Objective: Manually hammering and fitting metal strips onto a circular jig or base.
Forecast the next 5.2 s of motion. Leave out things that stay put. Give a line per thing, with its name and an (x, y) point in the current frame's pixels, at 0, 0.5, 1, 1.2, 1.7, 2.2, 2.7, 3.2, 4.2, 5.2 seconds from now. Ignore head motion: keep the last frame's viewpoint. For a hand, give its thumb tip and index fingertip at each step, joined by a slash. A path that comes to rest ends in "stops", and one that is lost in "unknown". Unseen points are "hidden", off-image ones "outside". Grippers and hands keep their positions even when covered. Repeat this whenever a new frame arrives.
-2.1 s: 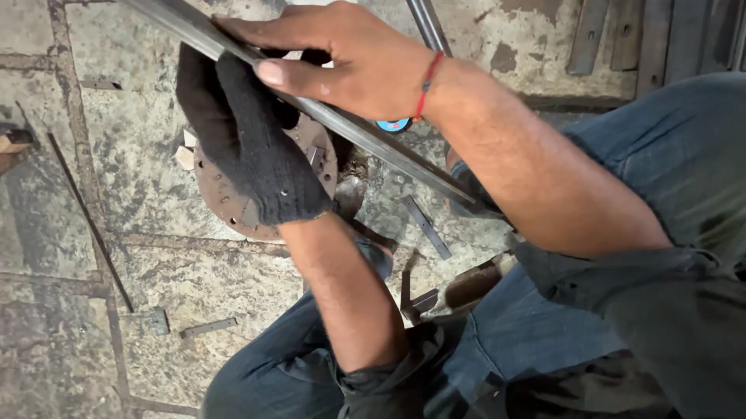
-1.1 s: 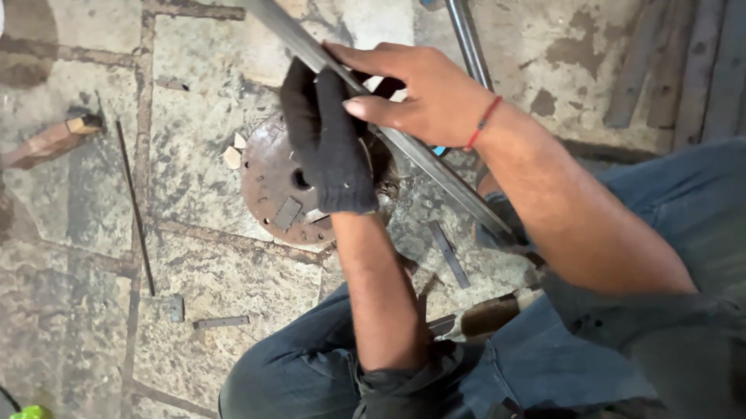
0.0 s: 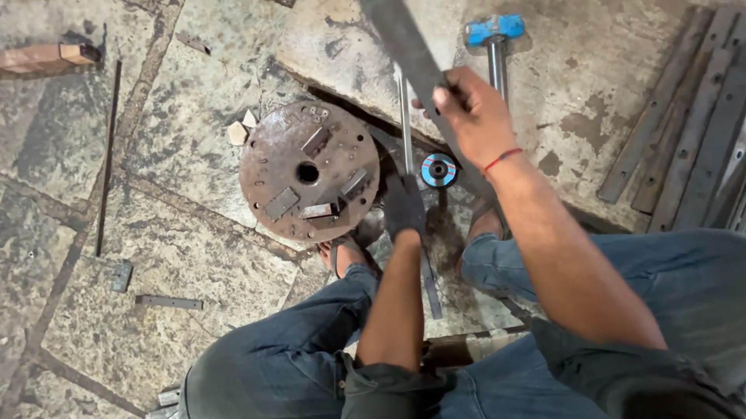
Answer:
flat steel strip with holes: (436, 95) (409, 158) (428, 166) (433, 162) (413, 155) (426, 118) (432, 109) (437, 115) (447, 116) (447, 116)
long square steel bar: (410, 175) (428, 232) (432, 246) stops
blue-headed hammer with steel handle: (498, 84) (498, 84) (498, 84) (498, 84) (502, 95) (494, 89) (455, 74) (446, 76) (441, 60) (442, 48)
left hand: (409, 174)/(400, 178) (426, 216)/(421, 223) (406, 218)/(405, 219) (387, 222)/(391, 221) (421, 200)/(430, 209) (430, 161)/(433, 174) (431, 158)/(435, 171) (437, 160)/(438, 172) (444, 150)/(437, 160) (448, 173)/(449, 186)
right hand: (436, 93)/(432, 88) (414, 156)/(408, 151) (426, 167)/(422, 165) (430, 166)/(425, 162) (481, 123)/(518, 98) (479, 128)/(489, 140) (451, 109)/(463, 126) (456, 107)/(463, 131) (464, 116)/(470, 136) (473, 104)/(472, 133)

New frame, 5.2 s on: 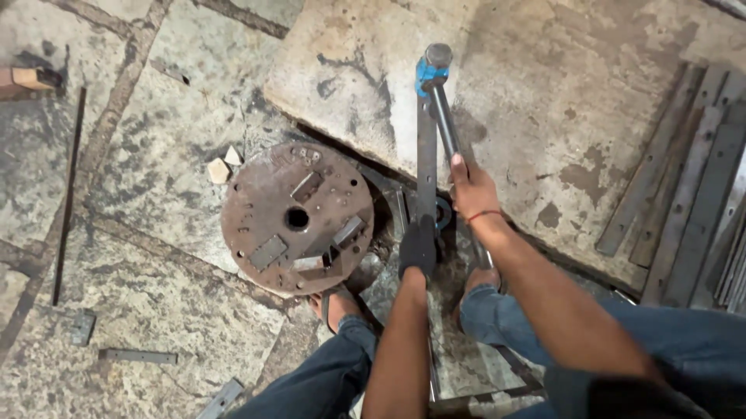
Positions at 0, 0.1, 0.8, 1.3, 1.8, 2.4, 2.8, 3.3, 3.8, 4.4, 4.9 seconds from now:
flat steel strip with holes: (427, 163) (429, 166) (427, 195) (446, 199) (410, 178) (431, 154) (475, 247) (456, 275) (469, 300) (454, 293) (444, 289)
long square steel bar: (428, 317) (428, 317) (428, 317) (428, 317) (411, 300) (375, 285) hidden hidden hidden hidden hidden
blue-headed hammer with steel handle: (445, 126) (452, 124) (493, 146) (503, 172) stops
left hand: (428, 221)/(426, 231) (430, 221)/(427, 232) (433, 237)/(436, 250) (445, 232)/(449, 243) (413, 275)/(400, 276) (370, 196)/(361, 182) (371, 243)/(367, 185) (375, 250)/(370, 196) (379, 294)/(383, 226) (363, 276)/(370, 217) (367, 258)/(369, 207)
right hand: (457, 160)/(453, 185) (456, 162)/(452, 183) (481, 158)/(494, 158) (432, 181)/(437, 183) (408, 184)/(414, 179) (433, 190)/(444, 179) (481, 300)/(455, 231) (467, 336)/(434, 265) (479, 364)/(432, 280) (462, 349)/(421, 273) (458, 342)/(420, 263)

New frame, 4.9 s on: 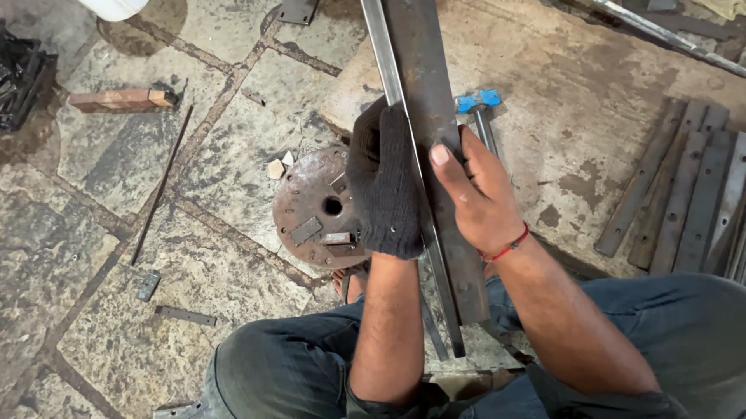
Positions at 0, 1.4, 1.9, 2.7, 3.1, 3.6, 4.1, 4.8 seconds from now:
flat steel strip with holes: (435, 135) (446, 129) (434, 143) (431, 148) stops
left hand: (396, 116)/(400, 101) (381, 118)/(388, 103) (380, 121)/(387, 107) (390, 123)/(394, 111) (389, 122)/(397, 114) stops
right hand: (439, 153)/(424, 134) (447, 145)/(441, 152) (438, 156)/(443, 132) stops

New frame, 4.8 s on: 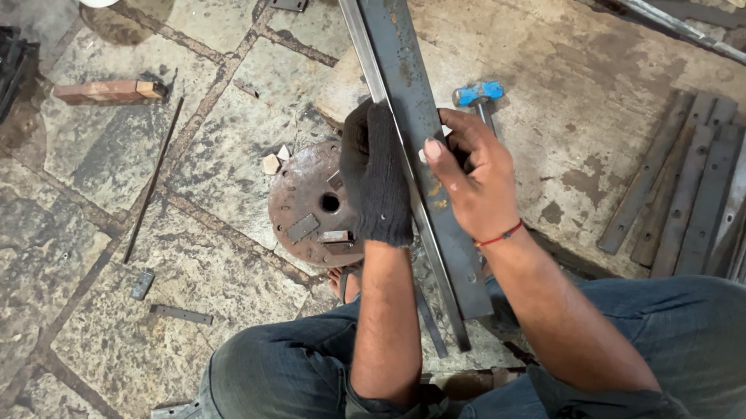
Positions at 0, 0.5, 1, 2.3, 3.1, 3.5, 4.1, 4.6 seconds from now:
flat steel strip with holes: (425, 137) (431, 143) (402, 199) (368, 204) (376, 196) (377, 197) (382, 208) (379, 197)
long square steel bar: (397, 143) (427, 243) (437, 295) stops
blue-headed hammer with steel handle: (486, 120) (486, 120) (486, 120) (480, 148) (371, 209) (377, 207) (376, 213) (376, 199)
left hand: (381, 112)/(388, 104) (431, 231)/(423, 236) (397, 225)/(411, 232) (403, 240)/(410, 251) (407, 238)/(413, 249) (411, 237)/(416, 245) (423, 254)/(429, 266) (415, 230)/(423, 242)
right hand: (431, 147)/(437, 117) (433, 142)/(443, 120) (402, 189)/(399, 181) (491, 178)/(505, 175) (420, 236)/(433, 241) (412, 241)/(427, 240) (413, 245)/(429, 243) (409, 232)/(421, 230)

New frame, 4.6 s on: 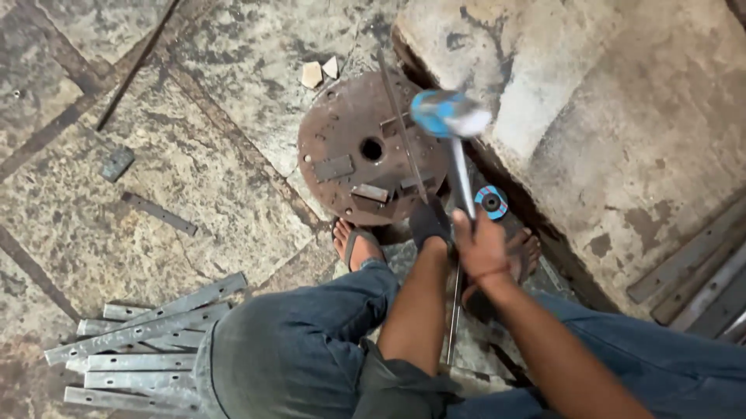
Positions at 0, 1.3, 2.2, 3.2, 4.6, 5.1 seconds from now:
flat steel strip with holes: (404, 137) (416, 164) (401, 143) (408, 139) (414, 174) (406, 156)
blue-headed hammer with steel handle: (462, 175) (439, 178) (475, 198) (469, 185) (442, 197) (546, 187)
left hand: (433, 190)/(434, 202) (448, 229)/(457, 235) (431, 197)/(433, 207) (434, 199)/(437, 207) (448, 216)/(455, 225) (437, 203)/(423, 217)
right hand: (457, 209)/(462, 204) (442, 214)/(453, 218) (463, 225)/(473, 215) (470, 219)/(469, 230) (448, 216)/(455, 219) (509, 195)/(519, 207)

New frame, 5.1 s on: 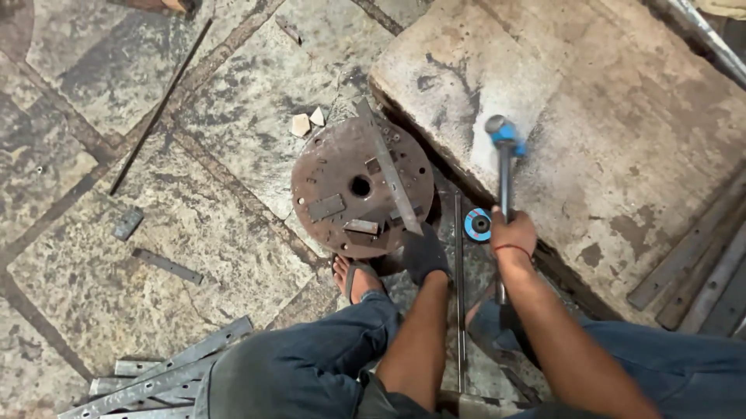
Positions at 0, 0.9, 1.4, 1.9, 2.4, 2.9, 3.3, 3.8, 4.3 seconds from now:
flat steel strip with holes: (393, 180) (514, 176) (509, 138) (628, 157) (639, 190) (636, 187) (637, 182) (619, 178) (611, 171)
long square steel bar: (459, 293) (457, 290) (442, 257) (660, 218) outside outside outside (740, 276) (734, 274)
blue-headed hammer with steel handle: (506, 186) (610, 146) stops
left hand: (425, 219)/(415, 235) (458, 276)/(441, 278) (445, 257)/(433, 256) (547, 120)/(546, 88) (580, 180)/(585, 137) (579, 175)/(583, 130) (581, 174)/(585, 130) (578, 175)/(580, 135) (570, 170)/(575, 129)
right hand: (493, 207)/(505, 217) (508, 180)/(507, 188) (504, 159)/(509, 161) (617, 192)/(609, 207) (638, 232)/(613, 230) (639, 221)/(615, 214) (646, 219)/(608, 202) (628, 212)/(597, 208) (615, 206)/(593, 205)

